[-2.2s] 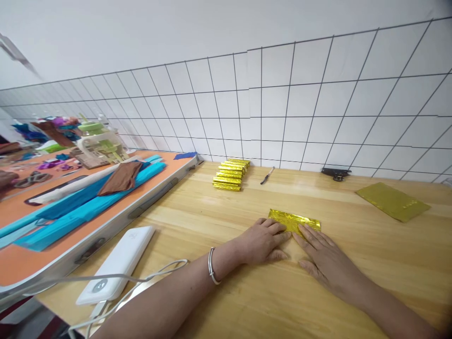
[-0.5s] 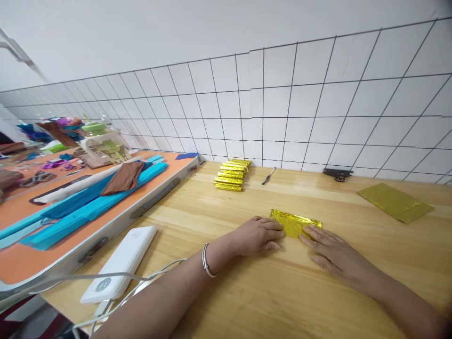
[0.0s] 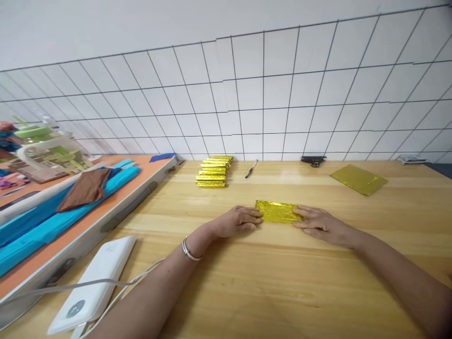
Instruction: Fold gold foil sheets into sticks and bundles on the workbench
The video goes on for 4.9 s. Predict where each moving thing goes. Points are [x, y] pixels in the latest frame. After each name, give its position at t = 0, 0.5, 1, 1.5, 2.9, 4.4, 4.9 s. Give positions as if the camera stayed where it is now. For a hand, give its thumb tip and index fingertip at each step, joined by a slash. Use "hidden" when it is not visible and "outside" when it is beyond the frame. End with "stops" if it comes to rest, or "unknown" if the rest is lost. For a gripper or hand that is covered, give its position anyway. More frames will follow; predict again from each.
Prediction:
gold foil sheet with tan paper backing: [278, 212] [279, 213] [278, 214] [278, 214] [271, 197] [279, 203] [280, 203]
right hand: [308, 233]/[295, 224] [311, 234]/[299, 225] [313, 231]/[302, 226] [312, 228]/[303, 226] [276, 198]/[275, 192] [290, 207]/[289, 192] [251, 202]/[253, 190]

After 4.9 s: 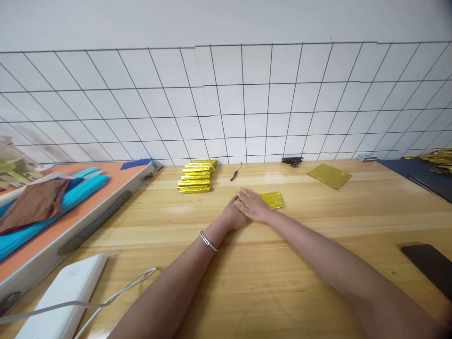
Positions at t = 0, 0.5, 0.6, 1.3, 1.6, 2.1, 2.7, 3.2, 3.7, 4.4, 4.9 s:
gold foil sheet with tan paper backing: [266, 201] [259, 202] [259, 202] [255, 200] [252, 200] [261, 202] [264, 200] [260, 202] stops
left hand: [255, 213]/[258, 198] [257, 211]/[258, 195] [258, 211]/[258, 196] [288, 199]/[285, 190] [281, 203]/[277, 189] [261, 212]/[259, 196] [255, 213]/[256, 198] [256, 212]/[257, 196] [249, 205]/[253, 196] [249, 208]/[249, 195] [249, 210]/[248, 193]
right hand: [238, 202]/[239, 191] [257, 206]/[255, 192] [263, 207]/[260, 193] [273, 209]/[266, 194] [273, 208]/[268, 192] [271, 207]/[267, 194] [244, 207]/[242, 193] unknown

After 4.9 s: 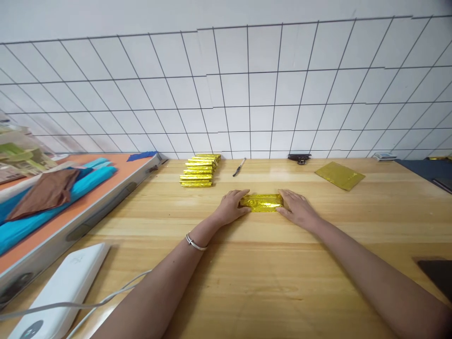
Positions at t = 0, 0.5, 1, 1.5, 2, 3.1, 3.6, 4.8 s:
left hand: [249, 209]/[249, 190] [249, 205]/[254, 182] [244, 204]/[253, 201] [253, 214]/[254, 215] [266, 226]/[264, 201] [249, 228]/[250, 204] [281, 219]/[277, 198] [256, 226]/[257, 202]
right hand: [280, 208]/[279, 191] [282, 205]/[284, 182] [290, 201]/[282, 202] [265, 221]/[261, 201] [269, 224]/[266, 204] [276, 220]/[274, 200] [278, 219]/[275, 200] [274, 217]/[270, 198]

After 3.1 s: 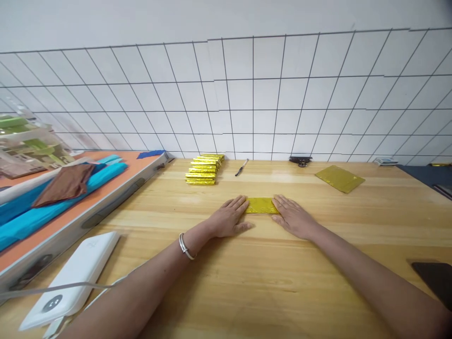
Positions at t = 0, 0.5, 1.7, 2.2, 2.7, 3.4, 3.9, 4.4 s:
left hand: [249, 224]/[251, 202] [279, 216]/[277, 197] [255, 222]/[257, 200] [255, 201]/[256, 188] [263, 217]/[264, 196] [257, 218]/[260, 198] [258, 218]/[259, 197] [251, 203]/[247, 186]

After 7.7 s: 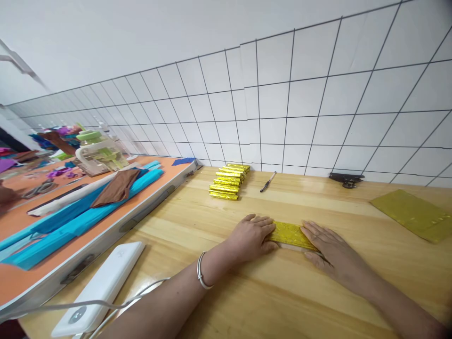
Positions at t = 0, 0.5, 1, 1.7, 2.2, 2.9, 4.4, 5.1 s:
gold foil sheet with tan paper backing: [290, 234] [296, 237] [295, 239] [292, 240] [291, 238] [292, 241] [292, 246] [293, 247]
left hand: [281, 246]/[276, 233] [298, 240]/[287, 213] [292, 265]/[287, 227] [286, 264]/[282, 227] [282, 264]/[281, 228] [276, 258]/[280, 236] [260, 255]/[271, 232] [267, 242]/[271, 234]
right hand: [309, 255]/[302, 228] [310, 257]/[303, 228] [310, 258]/[303, 229] [283, 252]/[281, 225] [311, 260]/[306, 231] [317, 264]/[310, 236] [322, 267]/[312, 238] [322, 260]/[314, 243]

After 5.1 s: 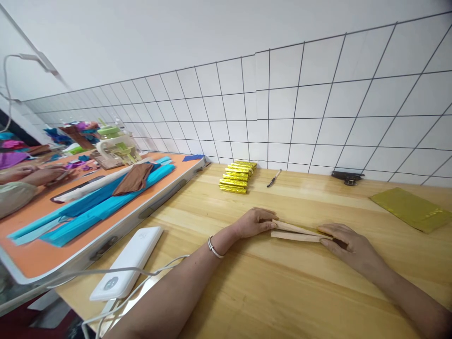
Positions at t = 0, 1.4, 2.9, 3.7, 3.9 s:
gold foil sheet with tan paper backing: [299, 232] [292, 216] [300, 225] [299, 229] [299, 229]
left hand: [277, 227]/[280, 222] [266, 203]/[265, 209] [281, 244]/[285, 236] [276, 231]/[276, 232] [277, 225]/[271, 232]
right hand: [326, 243]/[318, 229] [329, 241]/[324, 217] [327, 251]/[317, 241] [328, 245]/[321, 243] [327, 240]/[327, 249]

